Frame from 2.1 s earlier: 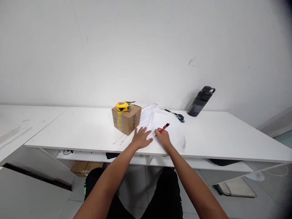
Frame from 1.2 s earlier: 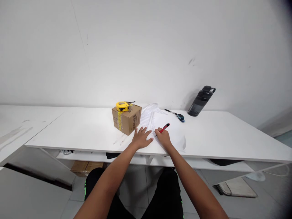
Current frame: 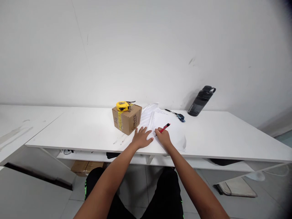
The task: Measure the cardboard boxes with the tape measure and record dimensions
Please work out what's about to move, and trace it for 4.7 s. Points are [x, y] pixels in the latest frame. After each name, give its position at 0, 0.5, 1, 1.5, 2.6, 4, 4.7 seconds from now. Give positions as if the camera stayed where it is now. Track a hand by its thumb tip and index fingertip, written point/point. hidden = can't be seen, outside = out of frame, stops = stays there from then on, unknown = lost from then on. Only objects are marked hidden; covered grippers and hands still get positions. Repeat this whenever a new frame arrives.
yellow tape measure: [123, 106] [123, 106] [123, 106] [123, 106] [123, 106] [117, 104] [120, 103]
right hand: [156, 130]/[159, 135] [156, 130]/[159, 135] [156, 130]/[159, 135] [156, 130]/[159, 135] [157, 125]/[158, 132] [163, 123]/[158, 129] [164, 122]/[158, 128]

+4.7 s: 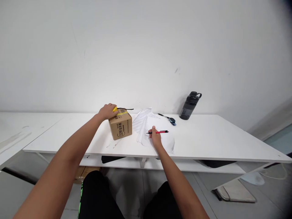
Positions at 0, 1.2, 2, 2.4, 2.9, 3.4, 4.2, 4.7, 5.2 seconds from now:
red pen: [158, 132] [159, 127] [131, 112] stops
yellow tape measure: [113, 109] [116, 118] [114, 107] [122, 101] [131, 97] [133, 98] [136, 94] [127, 97] [132, 97]
left hand: [118, 111]/[116, 107] [118, 121]/[119, 114] [116, 108]/[113, 100] [117, 95]/[119, 92] [123, 104]/[125, 100] [123, 104]/[124, 105] [122, 107]/[121, 107] [114, 97]/[109, 97] [118, 98]/[115, 100]
right hand: [154, 126]/[149, 132] [158, 131]/[158, 132] [120, 110]/[125, 99] [121, 102]/[125, 95] [135, 95]/[141, 88] [135, 96]/[149, 87] [145, 92]/[151, 88] [129, 97]/[131, 91] [132, 102]/[146, 89]

